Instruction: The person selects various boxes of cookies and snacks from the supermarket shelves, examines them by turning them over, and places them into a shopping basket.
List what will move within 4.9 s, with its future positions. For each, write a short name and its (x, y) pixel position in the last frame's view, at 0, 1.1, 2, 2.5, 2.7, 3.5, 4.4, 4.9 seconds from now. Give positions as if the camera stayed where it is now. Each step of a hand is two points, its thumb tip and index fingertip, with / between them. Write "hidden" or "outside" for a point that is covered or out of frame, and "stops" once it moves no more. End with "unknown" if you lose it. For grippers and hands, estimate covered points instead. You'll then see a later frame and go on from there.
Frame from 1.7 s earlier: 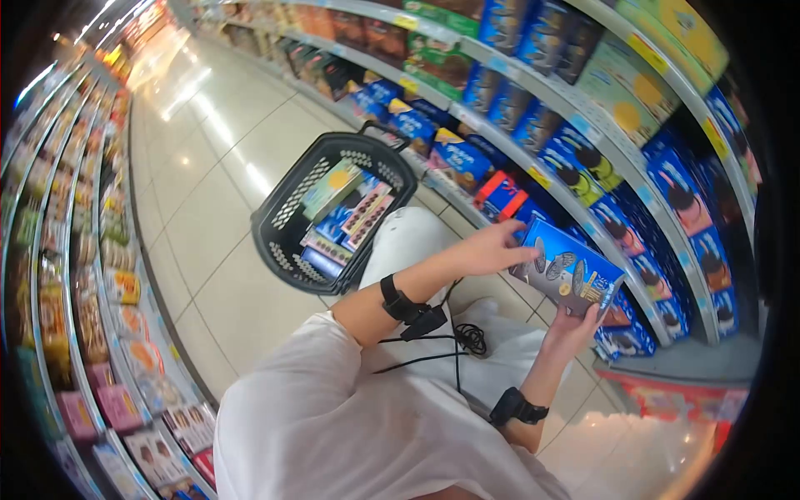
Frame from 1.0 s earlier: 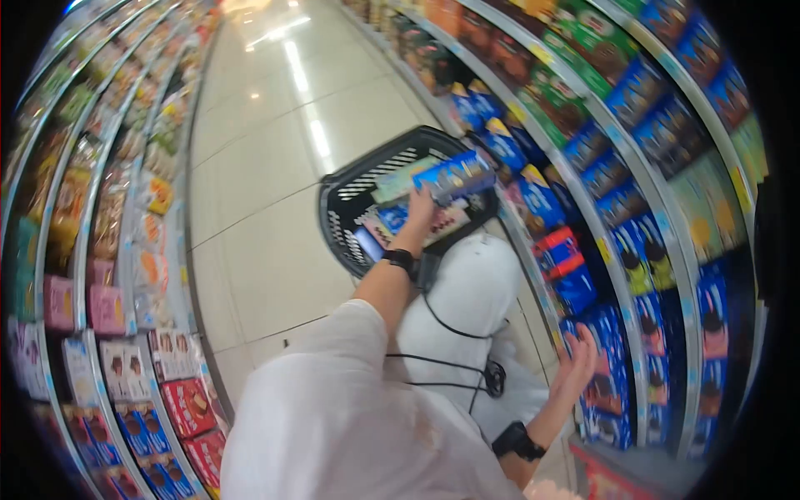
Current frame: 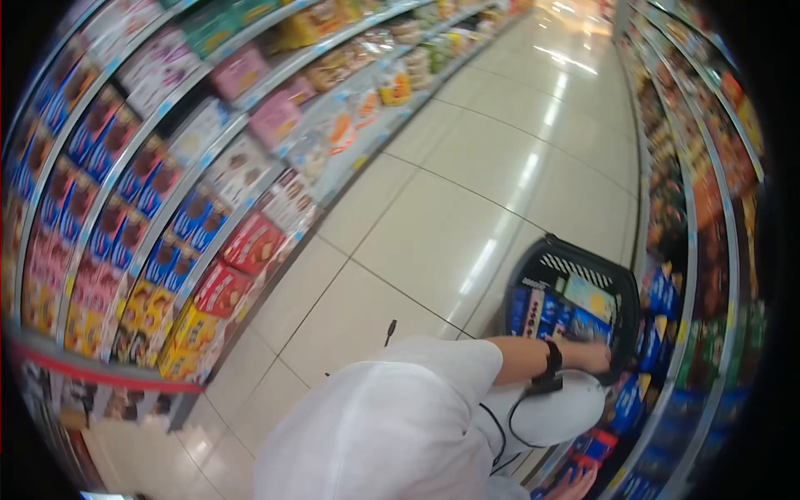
left hand: (605, 369)/(604, 370) (580, 450)/(582, 441) (593, 450)/(593, 448) (592, 449)/(593, 449) (592, 448)/(592, 447) (595, 447)/(596, 445) (596, 469)/(593, 466) outside

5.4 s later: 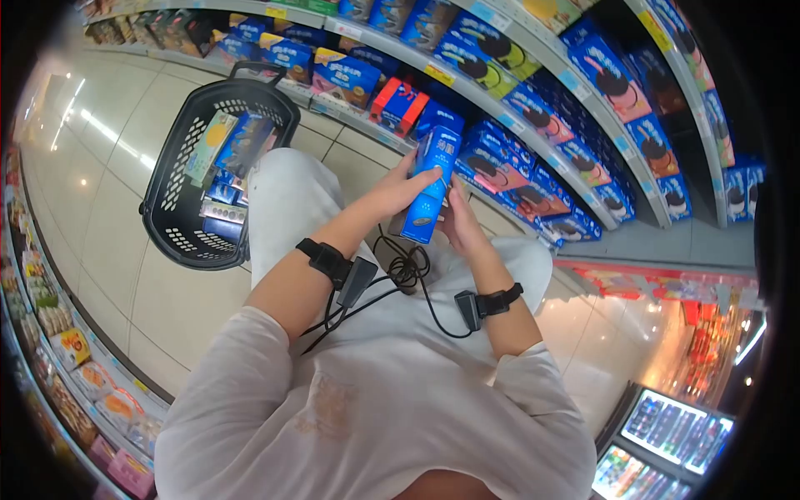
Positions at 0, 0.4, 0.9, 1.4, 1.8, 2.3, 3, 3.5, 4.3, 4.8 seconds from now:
blue and grey Oreo Thins box: (430, 184) (471, 185) (485, 196) (509, 203) (527, 202) (518, 194) (495, 175) (499, 175) (486, 178) (479, 179)
left hand: (437, 170)/(419, 151) (445, 187)/(449, 172) (466, 202)/(469, 177) (474, 247)/(482, 203) (489, 237)/(497, 193) (468, 180)/(471, 179) (437, 139)/(442, 143) (439, 144)/(435, 142) (448, 173)/(436, 150) (437, 167)/(420, 152)
right hand: (444, 188)/(443, 173) (491, 181)/(460, 175) (508, 187)/(469, 186) (504, 208)/(520, 195) (520, 211)/(539, 193) (563, 209)/(553, 192) (527, 207)/(541, 188) (535, 208)/(543, 193) (519, 200)/(520, 191) (521, 204)/(521, 194)

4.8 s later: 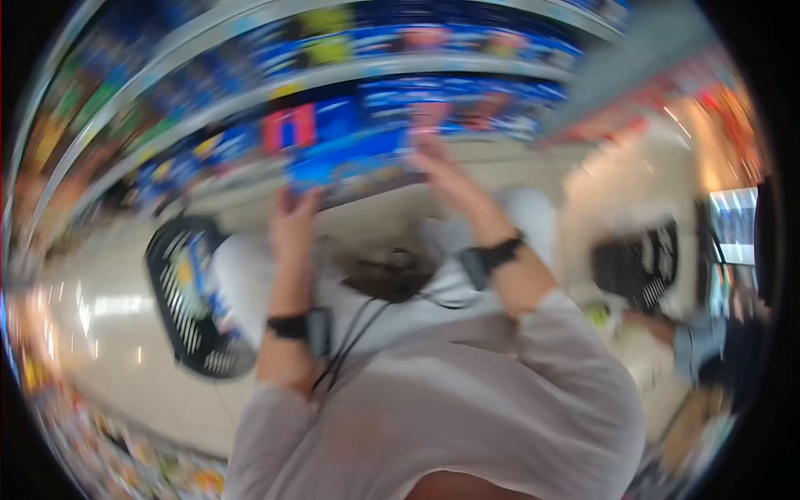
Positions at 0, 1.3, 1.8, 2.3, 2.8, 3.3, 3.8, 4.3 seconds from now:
blue and grey Oreo Thins box: (352, 166) (374, 165) (377, 168) (377, 169) (383, 164) (378, 158) (371, 155) (372, 154)
left hand: (312, 189)/(296, 184) (329, 195)/(320, 176) (321, 187)/(315, 170) (330, 192)/(322, 173) (327, 190)/(321, 173) (327, 186)/(320, 170) (316, 181)/(319, 173) (320, 183)/(312, 168)
right hand: (409, 155)/(415, 137) (415, 144)/(425, 142) (418, 143)/(425, 152) (420, 139)/(428, 151) (452, 120)/(430, 136) (443, 124)/(424, 131) (430, 131)/(421, 132) (428, 132)/(420, 131)

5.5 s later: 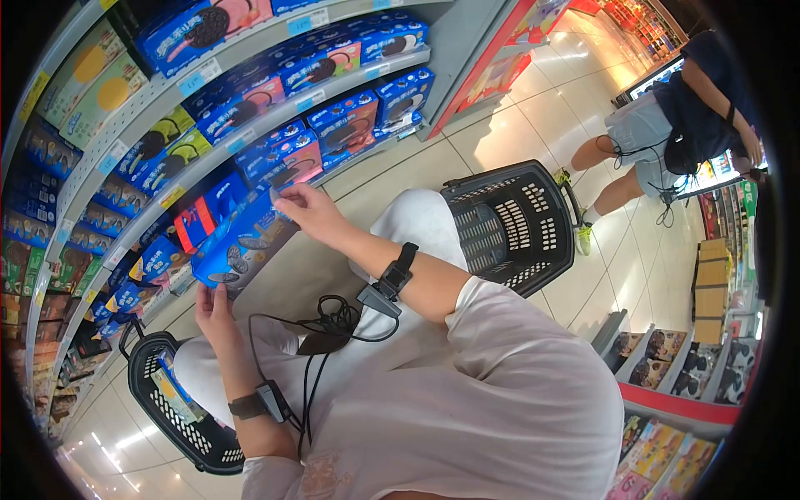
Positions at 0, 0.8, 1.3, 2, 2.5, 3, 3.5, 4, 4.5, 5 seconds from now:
blue and grey Oreo Thins box: (245, 242) (242, 245) (243, 241) (253, 247) (256, 249) (266, 246) (269, 242) (258, 245) stops
right hand: (278, 204)/(279, 196) (275, 208)/(279, 199) (276, 206)/(276, 198) (278, 198)/(285, 200) (283, 195)/(284, 204) (295, 195)/(290, 209) (298, 193)/(292, 208) (283, 200)/(283, 206) (296, 189)/(292, 191) (293, 187)/(284, 190)

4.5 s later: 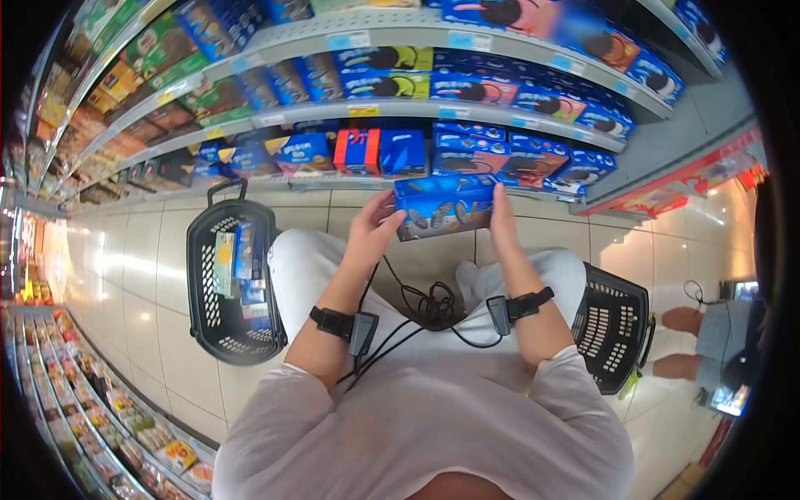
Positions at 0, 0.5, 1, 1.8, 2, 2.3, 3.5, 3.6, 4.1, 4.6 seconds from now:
left hand: (401, 214)/(393, 190) (402, 217)/(390, 186) (398, 216)/(385, 199) (406, 222)/(392, 206) (407, 223)/(393, 207) (408, 224)/(394, 209) (414, 227)/(398, 208) (414, 228)/(398, 210) (409, 227)/(392, 211) (408, 229)/(390, 214)

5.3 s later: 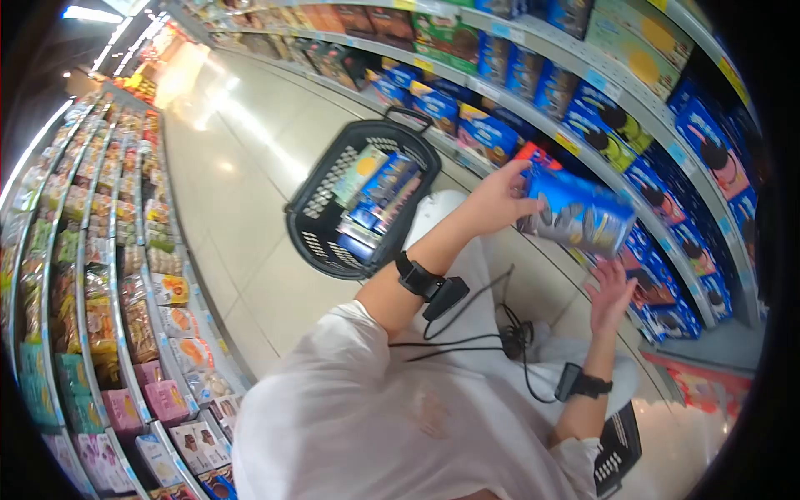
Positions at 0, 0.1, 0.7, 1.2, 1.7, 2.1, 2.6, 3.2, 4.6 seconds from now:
blue and grey Oreo Thins box: (576, 212) (539, 149) (355, 181) (377, 184) (390, 173) (394, 178) stops
left hand: (539, 208)/(534, 166) (502, 160)/(486, 132) (348, 195)/(355, 197) (366, 191)/(374, 196) (378, 183)/(378, 181) (486, 130)/(487, 118) (560, 217)/(558, 206) (571, 232)/(572, 223) (562, 226)/(564, 219)
right hand: (637, 278)/(615, 257) (635, 275)/(613, 257) (621, 273)/(601, 260) (607, 270)/(587, 264) (604, 272)/(586, 267) (599, 268)/(583, 262) (620, 282)/(611, 281) (640, 302)/(636, 300) (634, 407)/(632, 414)

